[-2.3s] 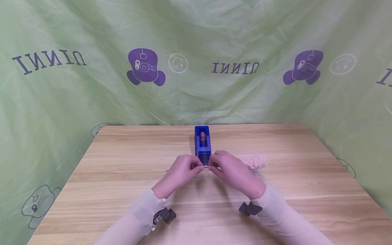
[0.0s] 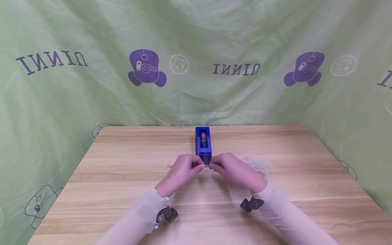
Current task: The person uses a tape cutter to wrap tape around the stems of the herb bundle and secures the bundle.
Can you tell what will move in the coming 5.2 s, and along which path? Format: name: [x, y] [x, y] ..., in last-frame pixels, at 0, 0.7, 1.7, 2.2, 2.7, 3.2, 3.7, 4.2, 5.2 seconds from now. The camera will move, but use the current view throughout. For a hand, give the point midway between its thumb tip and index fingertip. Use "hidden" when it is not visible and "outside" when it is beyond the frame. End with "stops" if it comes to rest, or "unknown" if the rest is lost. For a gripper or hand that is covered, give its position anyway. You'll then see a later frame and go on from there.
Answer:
left hand: [204, 168] [202, 169] [202, 166] [203, 165] [202, 165] [203, 164] [203, 165] [203, 165] [200, 152]
right hand: [211, 170] [211, 169] [209, 166] [209, 166] [209, 166] [210, 165] [208, 164] stops

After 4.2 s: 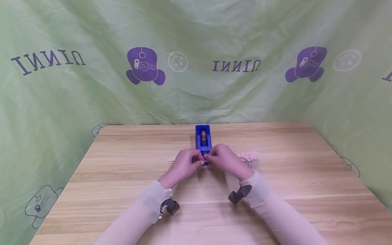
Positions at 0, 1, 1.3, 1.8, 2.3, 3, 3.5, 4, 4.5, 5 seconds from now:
left hand: [203, 164] [200, 151] [201, 152] [200, 152] [200, 152] [201, 152] [199, 151] [202, 165] [204, 168] [204, 168]

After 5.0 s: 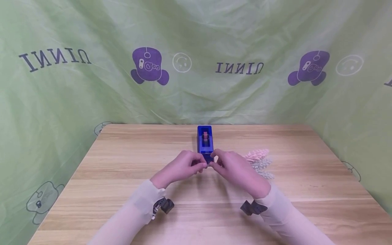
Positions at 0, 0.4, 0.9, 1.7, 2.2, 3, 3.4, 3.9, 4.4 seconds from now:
right hand: [210, 163] [211, 167] [211, 168] [211, 167] [211, 167] [209, 168] [210, 170] [211, 169] [218, 170]

